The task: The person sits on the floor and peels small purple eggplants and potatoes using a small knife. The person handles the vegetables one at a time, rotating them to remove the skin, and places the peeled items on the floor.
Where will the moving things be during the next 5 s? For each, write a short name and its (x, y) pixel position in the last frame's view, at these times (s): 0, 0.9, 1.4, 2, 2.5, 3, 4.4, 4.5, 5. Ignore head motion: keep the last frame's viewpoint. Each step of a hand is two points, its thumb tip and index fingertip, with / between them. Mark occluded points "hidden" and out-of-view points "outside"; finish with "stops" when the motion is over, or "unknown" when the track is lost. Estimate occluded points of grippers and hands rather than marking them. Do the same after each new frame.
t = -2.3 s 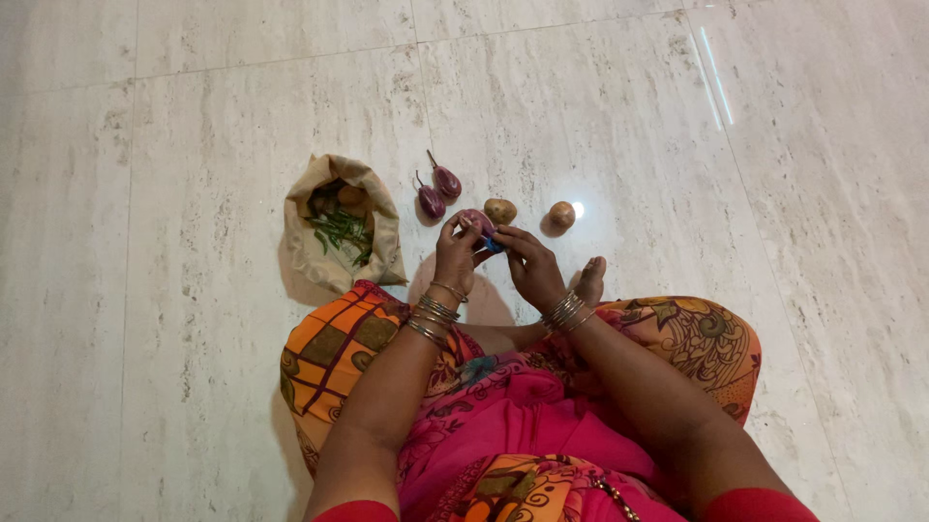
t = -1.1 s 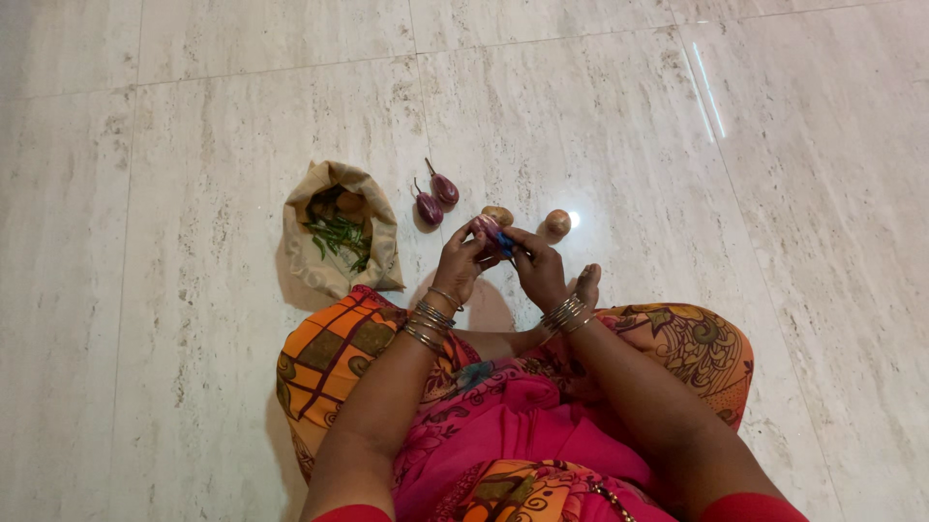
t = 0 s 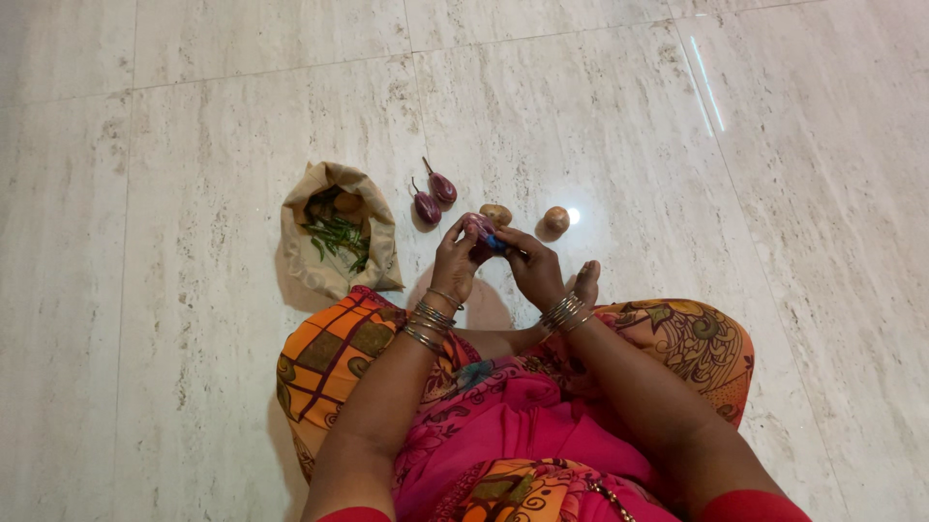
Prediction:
small purple eggplant: (478, 229) (472, 229) (511, 254) (472, 226) (454, 176) hidden (446, 175) stops
small blue cloth: (495, 242) (490, 249) (517, 238) (495, 252) (535, 211) (532, 203) (542, 227) (546, 222) (587, 211)
left hand: (472, 225)/(475, 213) (472, 224)/(470, 216) (511, 252)/(513, 231) (472, 222)/(473, 216) (469, 189)/(449, 167) (484, 195)/(487, 171) (381, 216)/(376, 209) (381, 219)/(379, 211) (377, 196)/(367, 207)
right hand: (506, 250)/(497, 230) (505, 255)/(492, 238) (527, 242)/(517, 224) (514, 259)/(496, 243) (544, 215)/(535, 198) (541, 206)/(533, 189) (548, 227)/(540, 213) (554, 223)/(548, 208) (589, 215)/(593, 201)

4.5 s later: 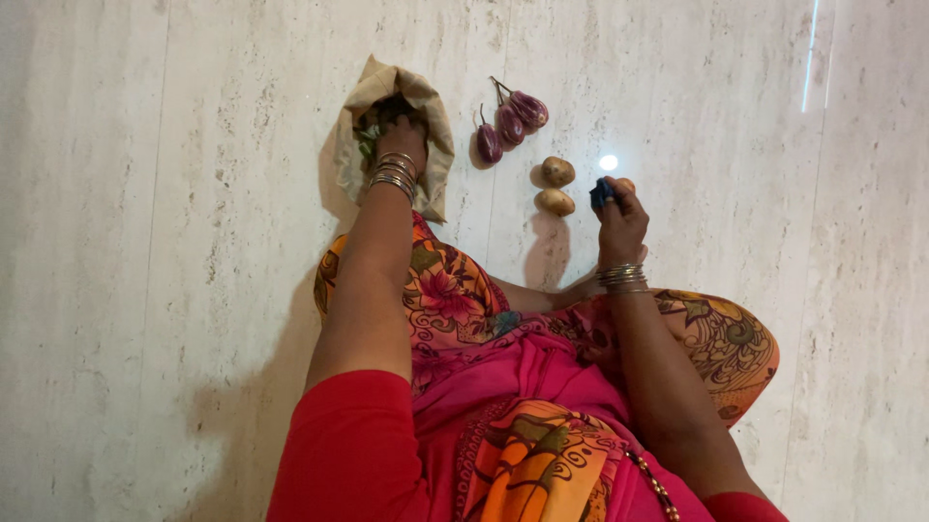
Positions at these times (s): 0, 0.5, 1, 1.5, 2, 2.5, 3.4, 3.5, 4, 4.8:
small blue cloth: (599, 194) (644, 191) (539, 228) (526, 236) (523, 239) (538, 236) (533, 241) (522, 242) (521, 248) (529, 247)
small brown potato: hidden hidden (528, 235) (526, 223) (522, 221) (524, 245) (523, 246) (522, 247) (521, 250) (518, 256)
left hand: (416, 145)/(415, 136) (422, 122)/(406, 131) (519, 213)/(535, 228) (517, 211)/(533, 227) (512, 212)/(529, 219) (518, 222)/(530, 236) (515, 217)/(531, 236) (504, 212)/(524, 232) (506, 222)/(515, 240) (508, 230)/(520, 245)
right hand: (608, 197)/(606, 179) (646, 197)/(654, 182) (551, 235)/(551, 219) (537, 247)/(533, 231) (532, 251)/(526, 234) (544, 241)/(540, 227) (540, 246)/(535, 231) (531, 253)/(524, 236) (530, 254)/(522, 238) (532, 251)/(530, 239)

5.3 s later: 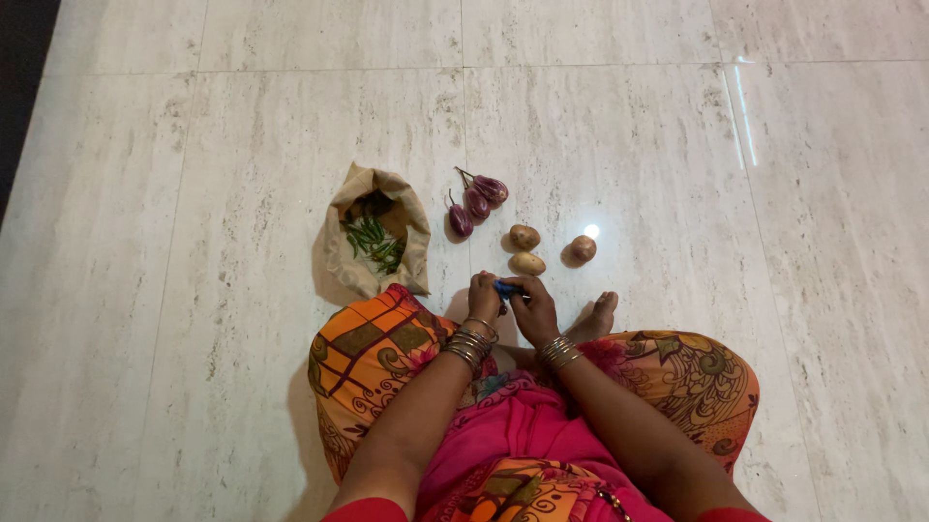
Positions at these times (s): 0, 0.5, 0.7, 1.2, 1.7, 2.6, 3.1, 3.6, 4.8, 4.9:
small brown potato: (500, 289) (489, 281) (488, 280) (486, 278) hidden hidden hidden (482, 281) stops
left hand: (486, 270)/(496, 275) (477, 265)/(493, 272) (482, 268)/(500, 280) (463, 267)/(490, 276) (498, 272)/(508, 286) (489, 266)/(501, 279) (486, 266)/(495, 277) (472, 265)/(483, 276) (463, 263)/(483, 275) (476, 264)/(492, 277)

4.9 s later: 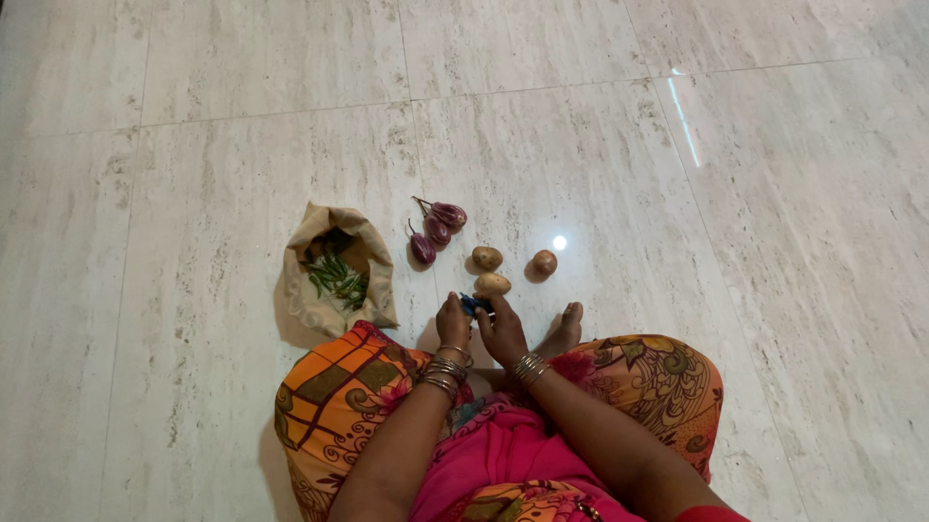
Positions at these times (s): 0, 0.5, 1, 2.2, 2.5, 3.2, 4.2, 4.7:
small brown potato: (455, 304) (452, 302) hidden (472, 303) (459, 298) hidden (455, 301) (478, 311)
left hand: (450, 293)/(468, 304) (436, 292)/(458, 297) (457, 290)/(474, 307) (461, 284)/(472, 292) (446, 290)/(457, 290) (450, 287)/(460, 296) (431, 289)/(461, 296) (466, 295)/(483, 309)

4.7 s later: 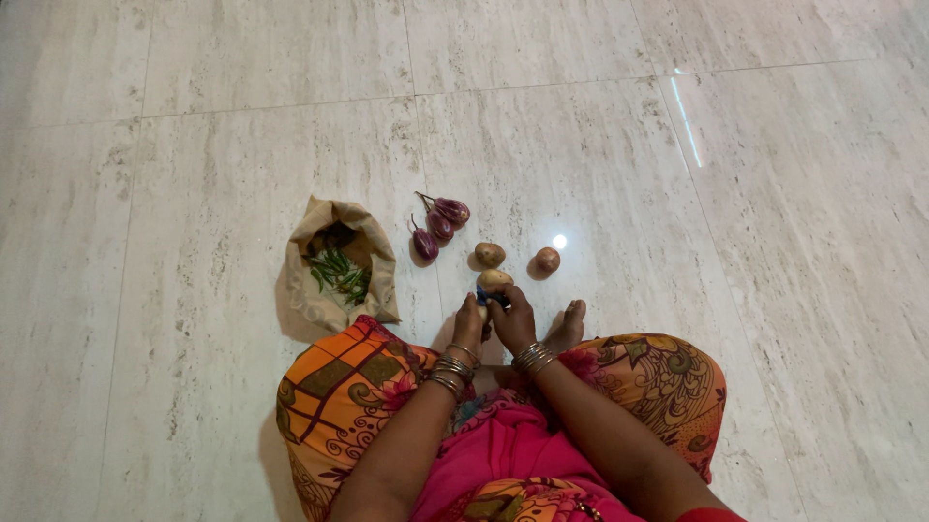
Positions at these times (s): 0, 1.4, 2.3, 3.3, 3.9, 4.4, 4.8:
small blue cloth: (485, 296) (482, 296) (483, 292) (492, 295) (494, 295) (507, 287) (485, 297)
small brown potato: (480, 310) (467, 286) (469, 286) (475, 287) (480, 293) (494, 298) (477, 295)
left hand: (469, 294)/(485, 308) (471, 286)/(469, 276) (472, 288)/(469, 275) (475, 289)/(473, 279) (489, 300)/(483, 285) (491, 300)/(490, 286) (483, 297)/(479, 280)
right hand: (491, 302)/(492, 290) (489, 301)/(482, 287) (492, 300)/(484, 283) (499, 298)/(490, 285) (502, 298)/(493, 288) (509, 292)/(501, 279) (493, 302)/(486, 287)

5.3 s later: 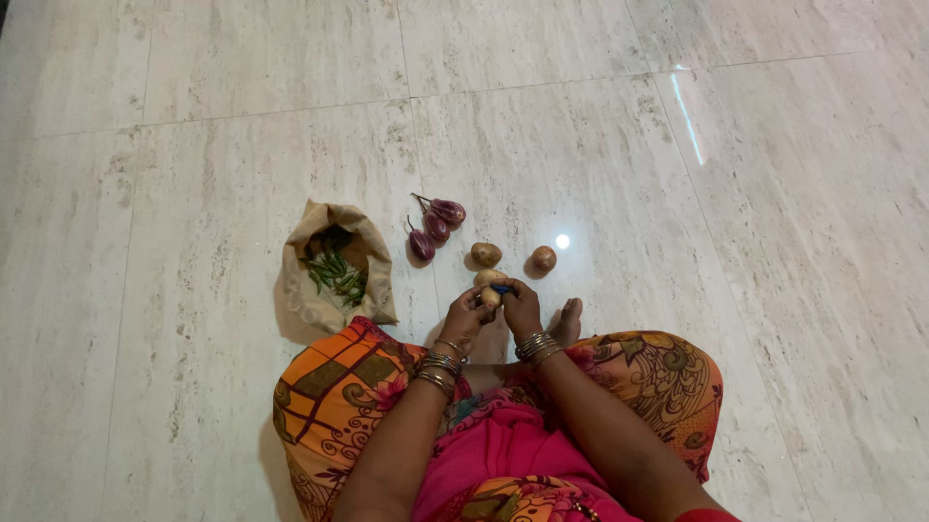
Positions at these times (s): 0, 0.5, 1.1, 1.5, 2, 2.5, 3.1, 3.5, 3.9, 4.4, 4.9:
small blue cloth: (502, 289) (483, 296) (492, 291) (497, 288) (489, 278) (492, 284) (496, 291) (480, 280) (498, 289) (482, 285) (493, 293)
left hand: (492, 304)/(489, 284) (482, 298)/(472, 281) (488, 298)/(473, 286) (493, 303)/(487, 285) (490, 296)/(483, 285) (493, 298)/(484, 287) (493, 300)/(486, 290) (481, 289)/(473, 288) (490, 296)/(486, 288) (485, 294)/(480, 293) (480, 295)/(476, 288)

